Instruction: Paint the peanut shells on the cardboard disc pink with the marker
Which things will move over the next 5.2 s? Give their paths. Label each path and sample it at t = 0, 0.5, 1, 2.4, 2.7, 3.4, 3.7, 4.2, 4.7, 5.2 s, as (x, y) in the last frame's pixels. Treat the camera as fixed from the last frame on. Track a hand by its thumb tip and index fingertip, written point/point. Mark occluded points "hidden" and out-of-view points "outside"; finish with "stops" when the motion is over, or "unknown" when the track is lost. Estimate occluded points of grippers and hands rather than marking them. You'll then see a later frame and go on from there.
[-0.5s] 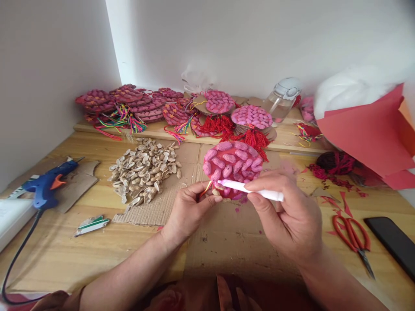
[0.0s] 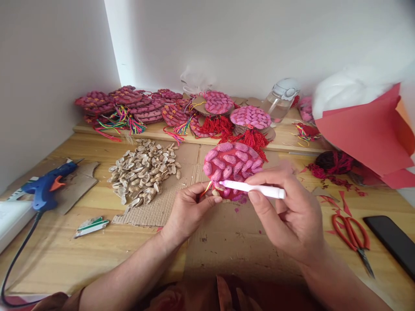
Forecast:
cardboard disc covered with pink peanut shells: (233, 168) (234, 170) (233, 170) (226, 165) (226, 166) (223, 164) (222, 164) (218, 164) stops
white marker with pink tip: (253, 188) (252, 182) (252, 183) (256, 188) (248, 192) (246, 189) (250, 188) (245, 189) (240, 191) (240, 191)
left hand: (223, 198)/(222, 195) (223, 198)/(222, 197) (222, 198)/(222, 195) (219, 194)/(218, 192) (219, 193)/(217, 192) (218, 191)/(218, 188) (218, 190)/(217, 186) (217, 188)/(216, 183) stops
right hand: (250, 196)/(248, 184) (253, 187)/(251, 179) (254, 187)/(248, 180) (255, 196)/(248, 186) (250, 200)/(242, 192) (250, 197)/(242, 188) (250, 196)/(242, 188) (246, 194)/(238, 187) (246, 195)/(237, 188) (242, 195)/(233, 188)

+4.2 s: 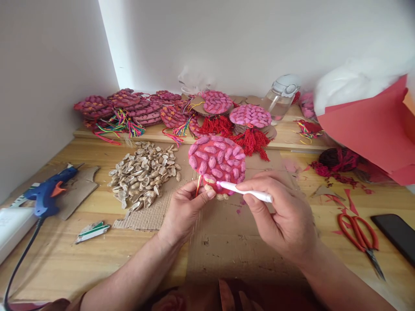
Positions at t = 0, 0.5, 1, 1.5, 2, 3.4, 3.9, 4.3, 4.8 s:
cardboard disc covered with pink peanut shells: (217, 165) (216, 164) (215, 166) (216, 169) (214, 166) (216, 170) (218, 172) stops
white marker with pink tip: (245, 191) (240, 194) (240, 193) (238, 194) (247, 191) (294, 179) (237, 189) (239, 191) (234, 195)
left hand: (217, 190)/(216, 185) (217, 189)/(215, 184) (216, 188)/(215, 183) (216, 190)/(216, 188) (214, 188)/(214, 185) (214, 189)/(211, 194) (219, 194)/(217, 194) (218, 193)/(214, 196) (219, 194)/(218, 195)
right hand: (247, 197)/(238, 190) (246, 197)/(237, 191) (242, 198)/(233, 190) (242, 198)/(233, 194) (249, 196)/(240, 190) (294, 182)/(289, 175) (241, 195)/(232, 185) (243, 196)/(235, 189) (238, 200)/(228, 195)

